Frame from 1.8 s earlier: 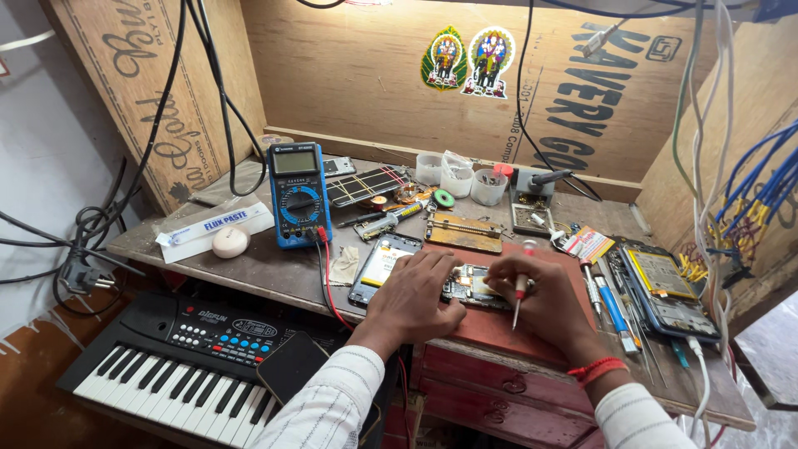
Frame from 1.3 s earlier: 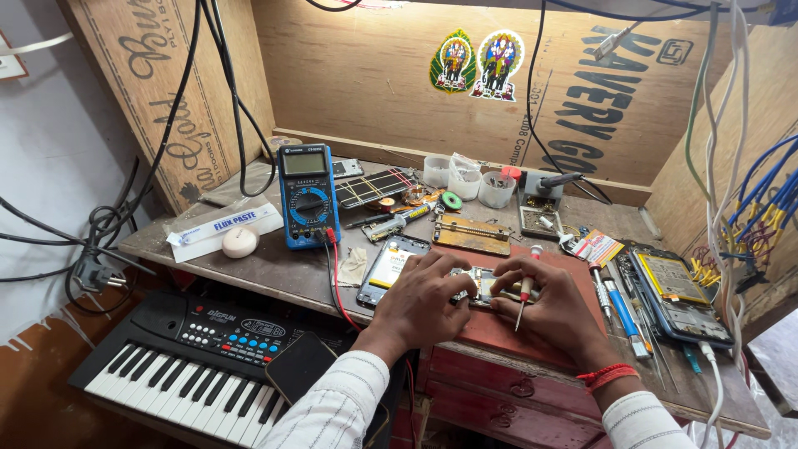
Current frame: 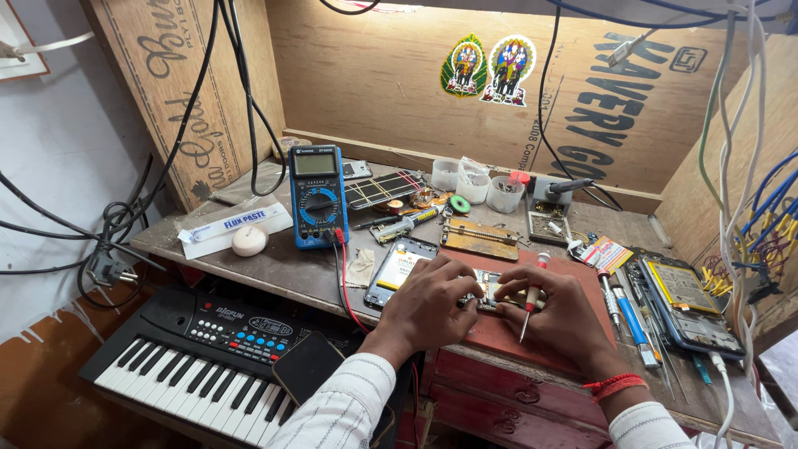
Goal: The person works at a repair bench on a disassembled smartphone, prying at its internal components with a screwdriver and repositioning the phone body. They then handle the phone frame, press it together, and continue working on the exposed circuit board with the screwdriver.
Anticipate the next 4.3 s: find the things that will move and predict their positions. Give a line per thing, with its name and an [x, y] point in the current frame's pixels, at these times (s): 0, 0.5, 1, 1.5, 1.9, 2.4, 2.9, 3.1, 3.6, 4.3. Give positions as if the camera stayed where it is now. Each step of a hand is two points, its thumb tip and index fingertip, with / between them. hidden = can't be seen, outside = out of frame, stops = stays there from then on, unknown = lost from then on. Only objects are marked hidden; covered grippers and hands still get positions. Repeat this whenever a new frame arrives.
red and white screwdriver: [532, 298] [531, 297] [531, 297] [531, 296] [532, 298] [532, 301] [530, 307] [529, 309] [530, 310] [518, 315]
right hand: [502, 309]/[500, 283] [498, 307]/[499, 282] [497, 305]/[500, 289] [500, 302]/[498, 284] [501, 303]/[497, 287] [503, 304]/[497, 289] [504, 311]/[499, 294] [504, 310]/[499, 297] [508, 313]/[499, 298] [506, 315]/[491, 299]

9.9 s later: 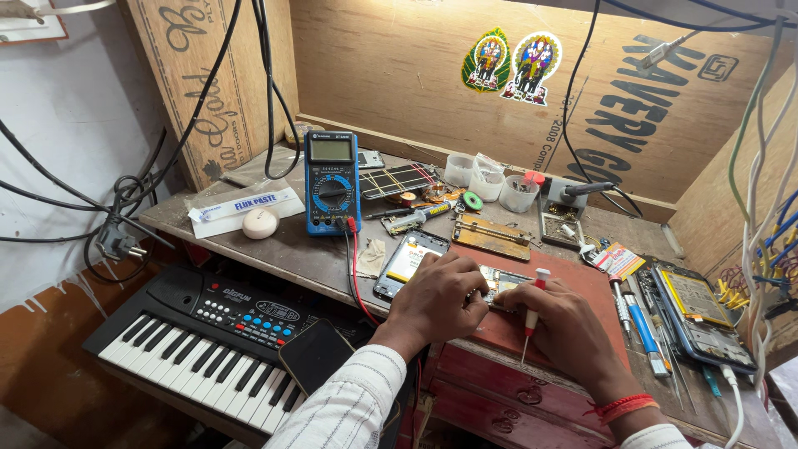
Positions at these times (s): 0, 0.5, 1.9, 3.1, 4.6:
red and white screwdriver: [532, 317] [536, 315] [526, 314] [612, 283] [580, 285]
opened smartphone body with circuit board: [501, 287] [502, 288] [501, 286] [519, 297] [513, 297]
left hand: [480, 299]/[479, 296] [480, 300]/[479, 296] [481, 299]/[479, 296] [484, 324]/[478, 307] [480, 324]/[481, 249]
right hand: [515, 319]/[503, 300] [520, 318]/[509, 297] [525, 316]/[501, 297] [594, 270]/[607, 262] [571, 277]/[575, 272]

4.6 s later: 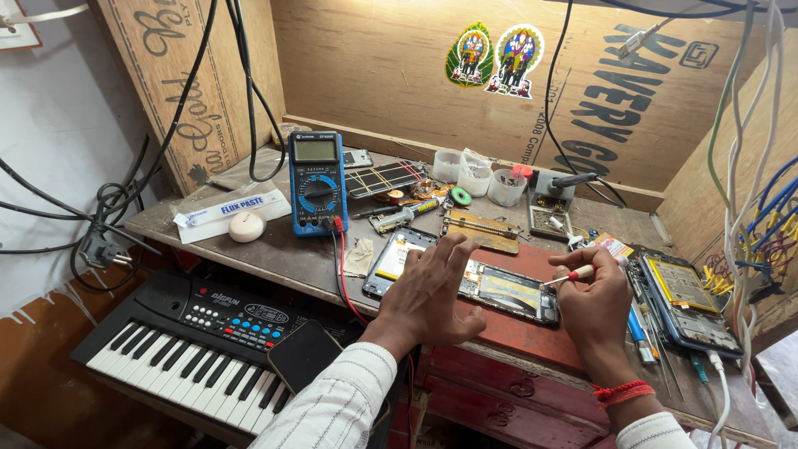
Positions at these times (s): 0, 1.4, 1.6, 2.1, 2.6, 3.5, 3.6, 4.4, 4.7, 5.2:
red and white screwdriver: [571, 276] [570, 275] [566, 276] [551, 281] [552, 280] [565, 276] [563, 277] [551, 279] stops
left hand: [473, 318]/[471, 244] [479, 293]/[465, 237] [480, 291]/[467, 238] [478, 297]/[466, 237] [476, 317]/[494, 294] [475, 310]/[494, 300] [473, 311]/[492, 300] [470, 307]/[472, 256] stops
right hand: [563, 269]/[566, 263] [557, 265]/[563, 264] [543, 268]/[558, 264] [518, 286]/[546, 263] [529, 285]/[544, 263] [567, 272]/[561, 257] [564, 270]/[561, 258] [532, 292]/[541, 254] [543, 285]/[550, 257] [529, 289]/[551, 254]

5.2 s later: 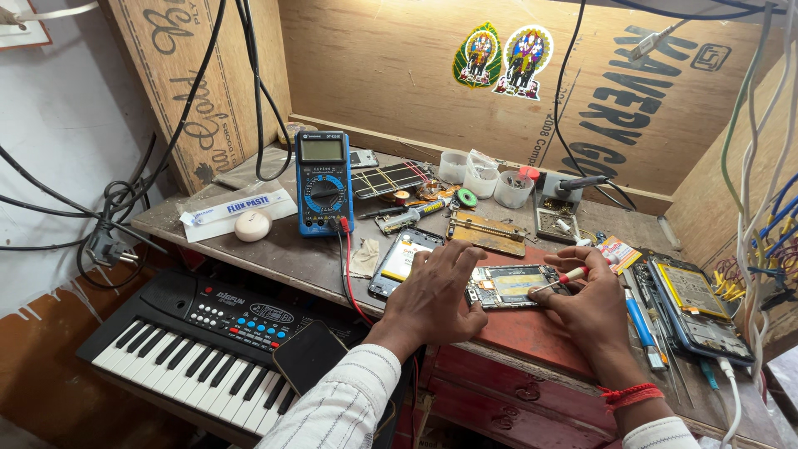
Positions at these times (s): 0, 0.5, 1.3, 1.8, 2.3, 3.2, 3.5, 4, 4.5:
red and white screwdriver: [561, 279] [561, 280] [563, 277] [561, 276] [559, 272] [532, 267] [526, 266] [528, 261] [534, 260]
opened smartphone body with circuit board: [510, 286] [512, 285] [511, 285] [511, 288] [511, 287] [491, 285] stops
left hand: [474, 311]/[479, 257] [495, 337]/[502, 304] [487, 329]/[491, 243] [490, 323]/[473, 270] [489, 319]/[474, 270] [475, 314]/[463, 259] [470, 313]/[461, 259] [471, 311]/[473, 246] [376, 277]/[410, 220]
right hand: [534, 291]/[557, 256] [540, 287]/[557, 254] [545, 276]/[561, 257] [542, 273]/[557, 258] [539, 267]/[556, 257] [510, 265]/[536, 254] [503, 264]/[530, 252] [505, 257]/[532, 250] [511, 255]/[537, 253]

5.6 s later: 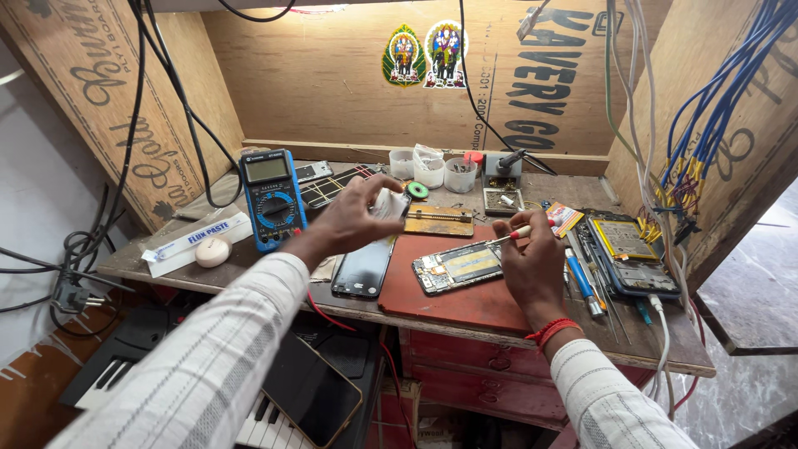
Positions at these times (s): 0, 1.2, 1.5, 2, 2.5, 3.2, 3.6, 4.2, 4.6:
red and white screwdriver: [515, 234] [491, 253] [492, 249] [518, 241] [522, 240] [524, 241] [521, 243] [520, 249] [516, 251]
opened smartphone body with circuit board: [460, 266] [466, 272] [463, 271] [471, 270] [481, 266] stops
white phone battery with yellow edges: [389, 207] [465, 229] [461, 235] [460, 245] [466, 254] [476, 259] stops
left hand: [401, 227]/[399, 185] [464, 263]/[438, 218] [457, 261]/[432, 225] [461, 266]/[437, 231] [469, 278]/[446, 245] [475, 283]/[450, 252] [475, 278]/[448, 228] [442, 253]/[446, 253] [445, 254]/[446, 261]
right hand: [492, 222]/[512, 226] [477, 240]/[489, 216] [474, 236]/[487, 227] [504, 219]/[520, 225] [504, 220]/[522, 228] [504, 222]/[523, 228] [505, 229]/[521, 231] [496, 252]/[516, 240] [497, 253]/[511, 241]

